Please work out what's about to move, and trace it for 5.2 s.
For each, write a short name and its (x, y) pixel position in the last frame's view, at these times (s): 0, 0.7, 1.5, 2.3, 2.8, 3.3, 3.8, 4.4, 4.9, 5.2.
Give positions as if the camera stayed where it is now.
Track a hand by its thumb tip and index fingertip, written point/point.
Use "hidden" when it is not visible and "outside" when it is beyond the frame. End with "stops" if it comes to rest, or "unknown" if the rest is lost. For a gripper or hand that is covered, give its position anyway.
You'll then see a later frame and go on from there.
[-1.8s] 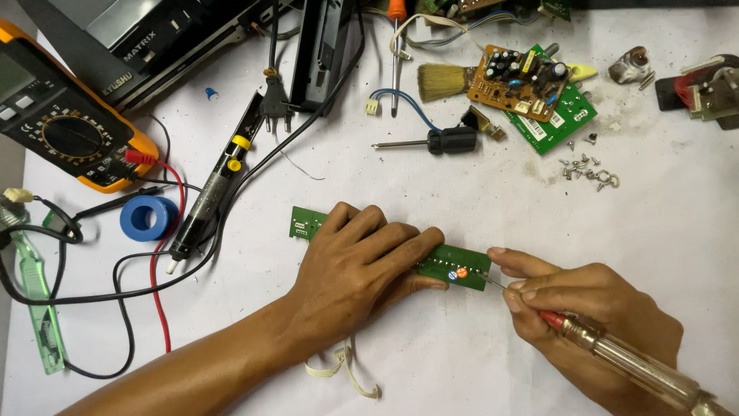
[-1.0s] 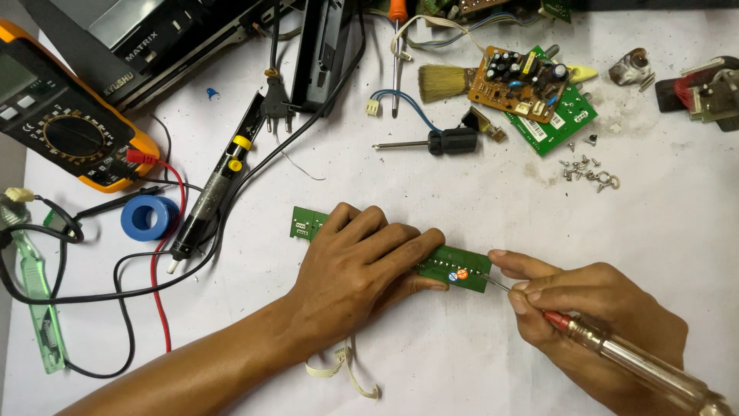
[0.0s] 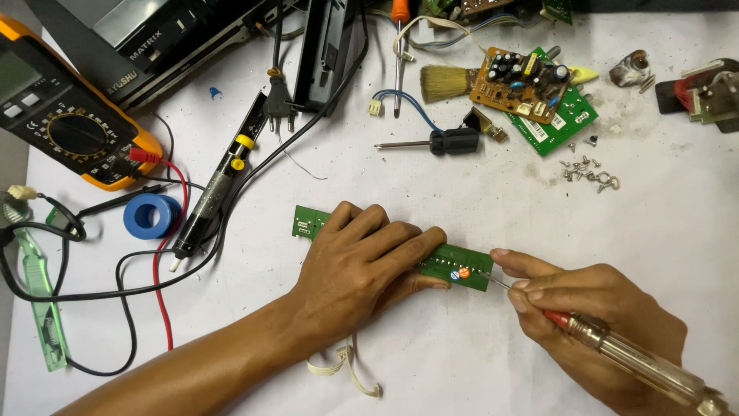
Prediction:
clear-handled tester screwdriver: (615, 348) (616, 350) (614, 346) (626, 269) (612, 243) (601, 238) (598, 225) (589, 225) (588, 233) (590, 232)
right hand: (520, 307)/(525, 311) (517, 308)/(528, 311) (520, 308)/(523, 306) (541, 272)/(564, 256) (538, 253)/(529, 258) (532, 248)/(522, 255) (529, 244)/(515, 248) (527, 247)/(519, 251) stops

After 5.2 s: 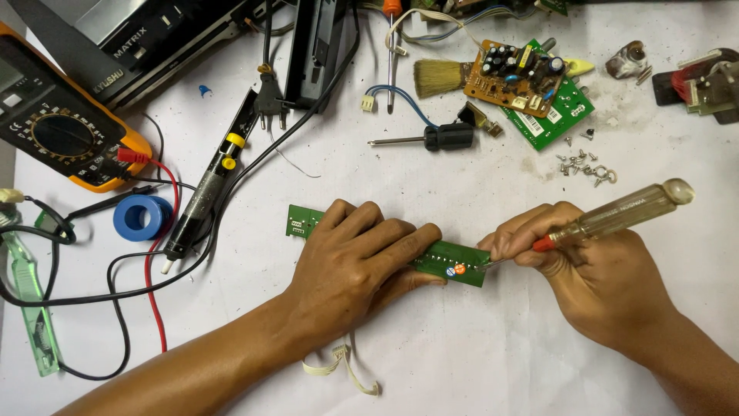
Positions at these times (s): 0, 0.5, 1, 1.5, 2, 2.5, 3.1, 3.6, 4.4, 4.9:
clear-handled tester screwdriver: (584, 226) (582, 229) (584, 236) (594, 241) (603, 243) (589, 251) (588, 254) (593, 254) (589, 221) (561, 213)

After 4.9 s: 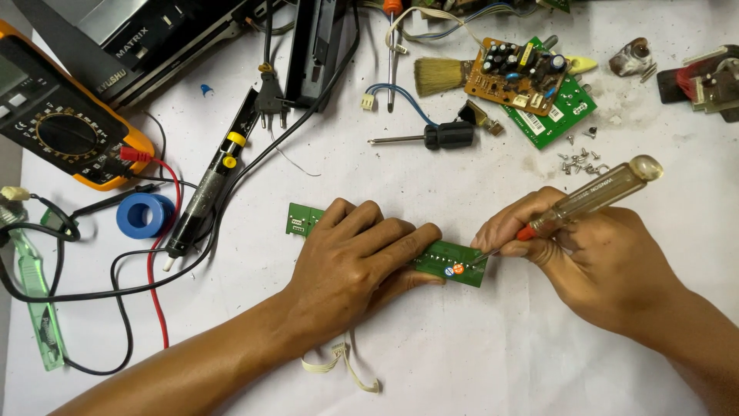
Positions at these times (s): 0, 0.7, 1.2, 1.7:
clear-handled tester screwdriver: (561, 213) (548, 228) (558, 223) (539, 233)
right hand: (509, 238)/(503, 245) (498, 256)/(492, 261) (501, 248)/(498, 251) (502, 251)/(489, 261)

